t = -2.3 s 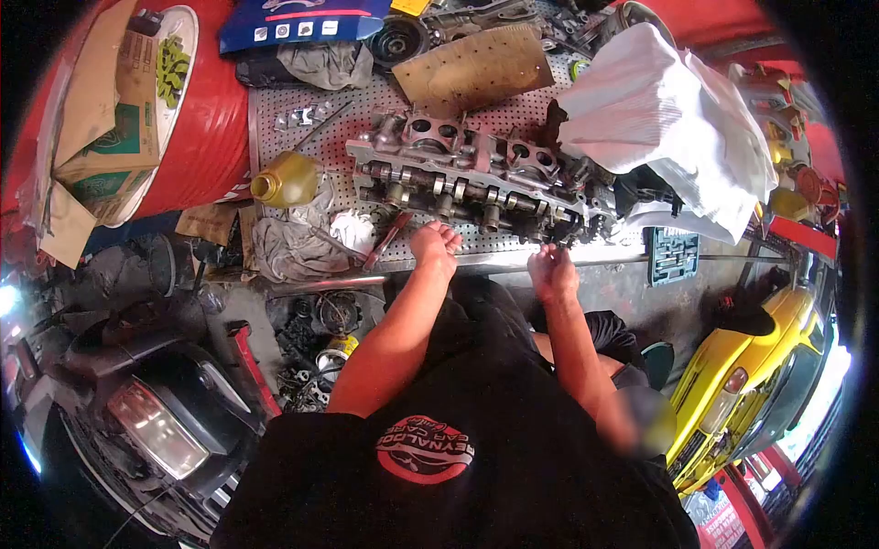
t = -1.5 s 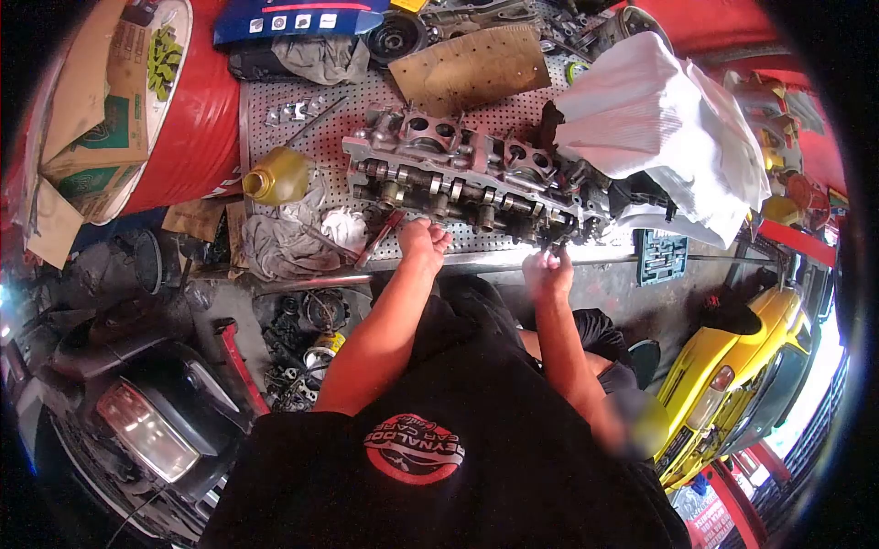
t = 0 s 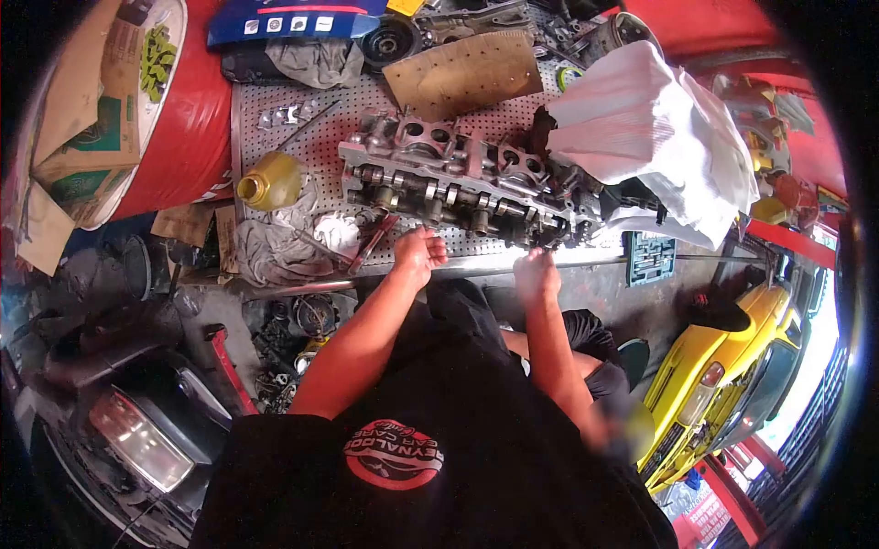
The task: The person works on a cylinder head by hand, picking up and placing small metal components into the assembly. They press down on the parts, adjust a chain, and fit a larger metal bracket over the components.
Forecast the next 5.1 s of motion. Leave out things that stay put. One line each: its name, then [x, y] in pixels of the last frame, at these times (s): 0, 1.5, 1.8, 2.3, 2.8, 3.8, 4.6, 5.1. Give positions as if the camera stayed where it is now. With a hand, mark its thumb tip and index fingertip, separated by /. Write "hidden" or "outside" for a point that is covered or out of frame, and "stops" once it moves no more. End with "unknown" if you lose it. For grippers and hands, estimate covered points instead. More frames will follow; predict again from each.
left hand: [423, 226]/[434, 235] [429, 232]/[436, 240] [436, 235]/[429, 244] [429, 228]/[427, 231] [436, 232]/[429, 236] [432, 232]/[432, 235] [422, 225]/[433, 229] [422, 226]/[419, 223]
right hand: [549, 248]/[540, 253] [526, 231]/[537, 235] [526, 236]/[532, 240] [527, 240]/[538, 244] [532, 237]/[541, 243] [524, 234]/[537, 238] [526, 232]/[536, 240] [527, 228]/[538, 232]

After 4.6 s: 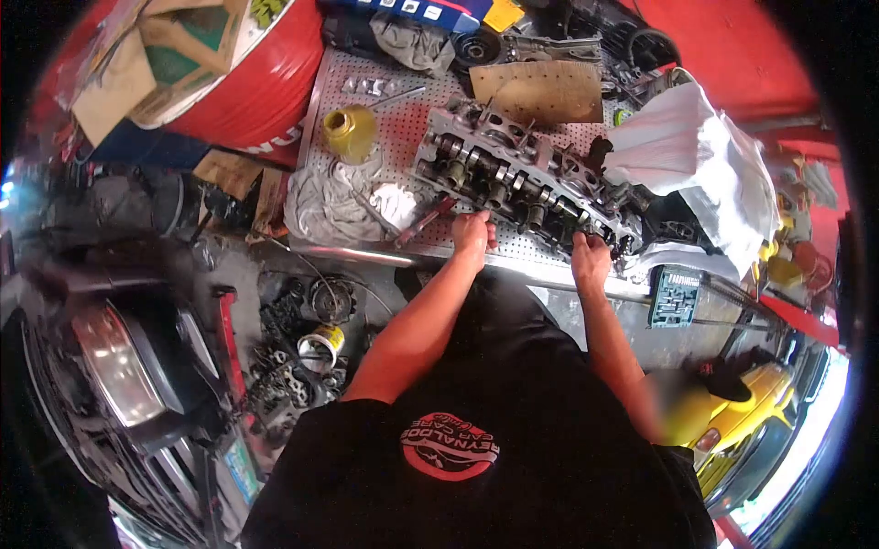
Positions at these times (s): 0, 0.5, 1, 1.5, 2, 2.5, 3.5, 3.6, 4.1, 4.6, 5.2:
small metal bolt: hidden hidden hidden hidden hidden hidden hidden [380, 75] [576, 173] [595, 268] [596, 270]
left hand: [480, 212]/[488, 218] [480, 212]/[478, 209] [474, 206]/[472, 208] [476, 214]/[480, 214] [486, 219]/[488, 223] [483, 211]/[489, 224] [450, 230]/[442, 222] [453, 210]/[445, 207] [488, 219]/[476, 208] [486, 217]/[477, 213] [491, 211]/[482, 207]
right hand: [577, 233]/[583, 246] [577, 232]/[584, 241] [572, 234]/[582, 240] [573, 236]/[583, 243] [576, 233]/[581, 246] [544, 187]/[552, 193] [374, 93]/[398, 89] [375, 76]/[392, 75] [585, 169]/[579, 173] [595, 270]/[592, 272] [598, 273]/[596, 272]

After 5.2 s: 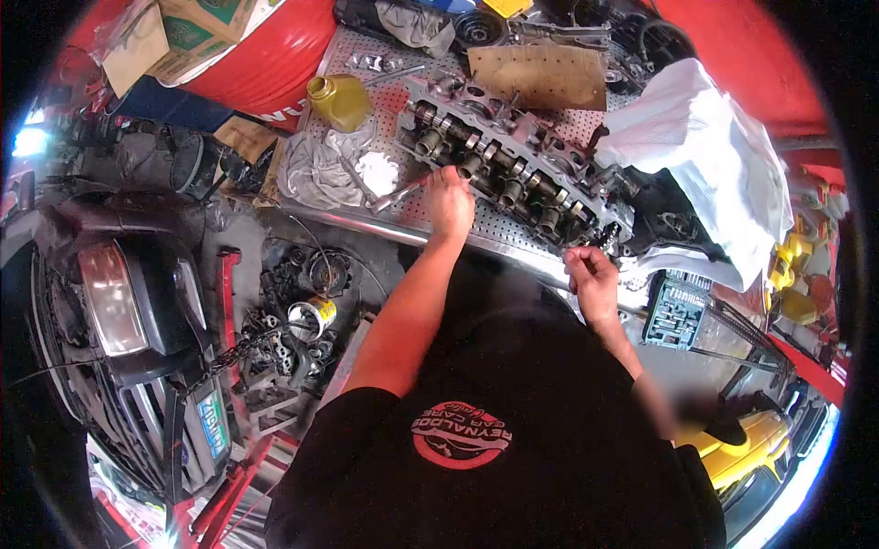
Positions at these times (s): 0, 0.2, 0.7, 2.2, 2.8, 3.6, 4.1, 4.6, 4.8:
left hand: [464, 181]/[454, 176] [468, 181]/[457, 174] [464, 181]/[465, 184] [457, 171]/[476, 188] [455, 172]/[469, 188] [454, 174]/[468, 184] [454, 171]/[470, 181] [470, 185]/[469, 183] [481, 187]/[477, 188]
right hand: [570, 255]/[569, 255] [564, 262]/[562, 265] [544, 248]/[532, 247] [531, 233]/[524, 231] [563, 252]/[556, 253] [574, 261]/[560, 260] [561, 259]/[556, 257] stops

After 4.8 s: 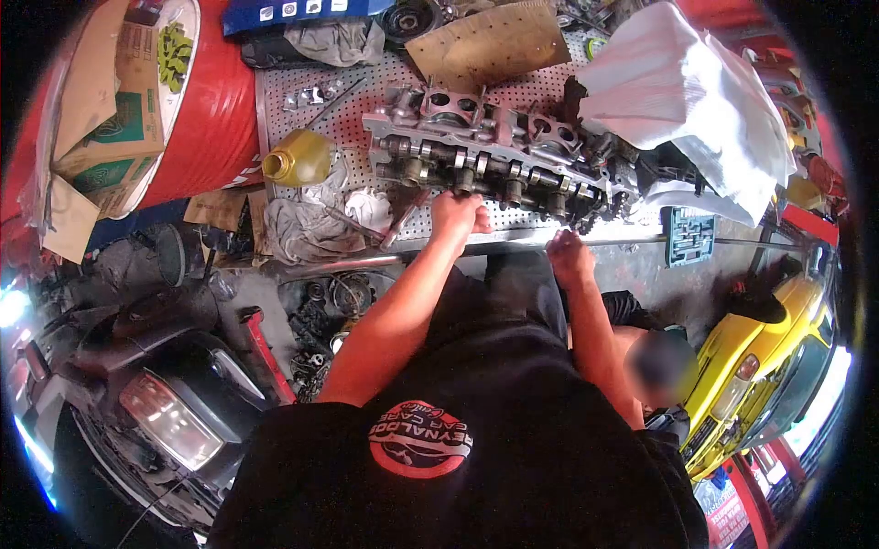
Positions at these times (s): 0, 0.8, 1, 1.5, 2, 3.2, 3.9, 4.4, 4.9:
left hand: [481, 199]/[477, 200] [464, 205]/[449, 196] [464, 193]/[449, 187] [464, 199]/[449, 193] stops

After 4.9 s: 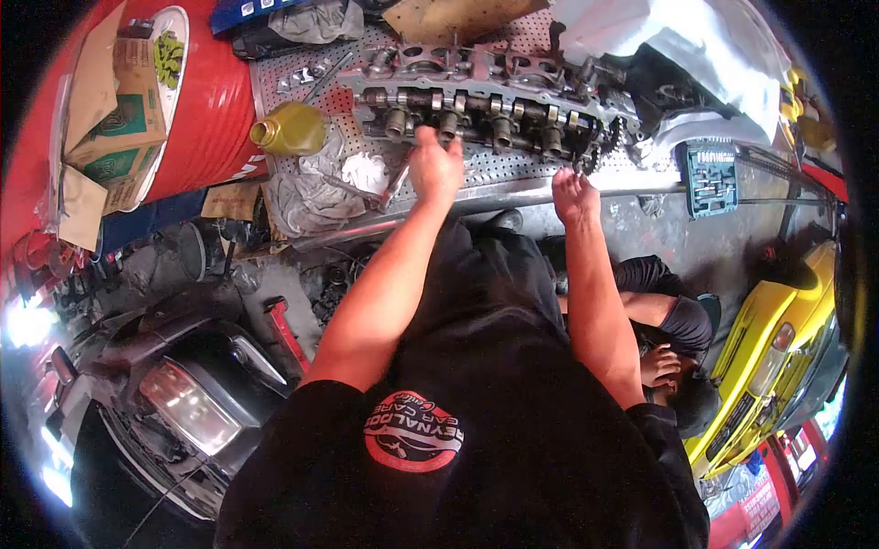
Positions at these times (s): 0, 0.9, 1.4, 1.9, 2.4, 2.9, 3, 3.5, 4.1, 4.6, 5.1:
left hand: [456, 140]/[433, 140] [495, 154]/[496, 162] [493, 151]/[506, 152] [491, 154]/[501, 157] [488, 157]/[501, 157] [490, 154]/[502, 156] [490, 155]/[501, 157] [483, 154]/[495, 155] [486, 156]/[491, 156] [499, 150]/[499, 153] [483, 154]/[489, 153]

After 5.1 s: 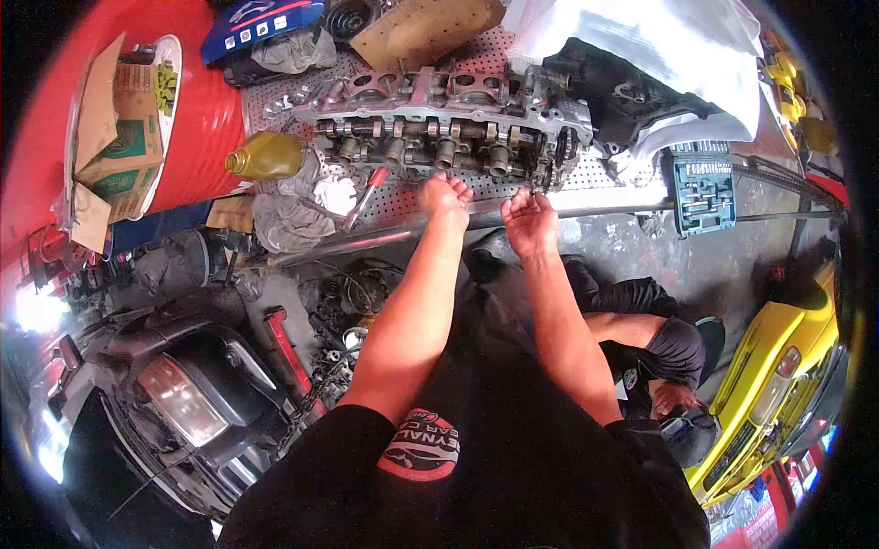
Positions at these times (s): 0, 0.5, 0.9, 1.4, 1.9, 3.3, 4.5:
left hand: [437, 176]/[444, 175] [440, 174]/[452, 177] [437, 172]/[445, 173] [440, 175]/[447, 175] [439, 176]/[444, 174] [455, 175]/[460, 191] [447, 175]/[436, 179]
right hand: [538, 193]/[528, 191] [537, 192]/[526, 190] [536, 189]/[526, 190] [538, 192]/[525, 194] [537, 191]/[527, 198] [546, 182]/[534, 182] [526, 172]/[527, 184]

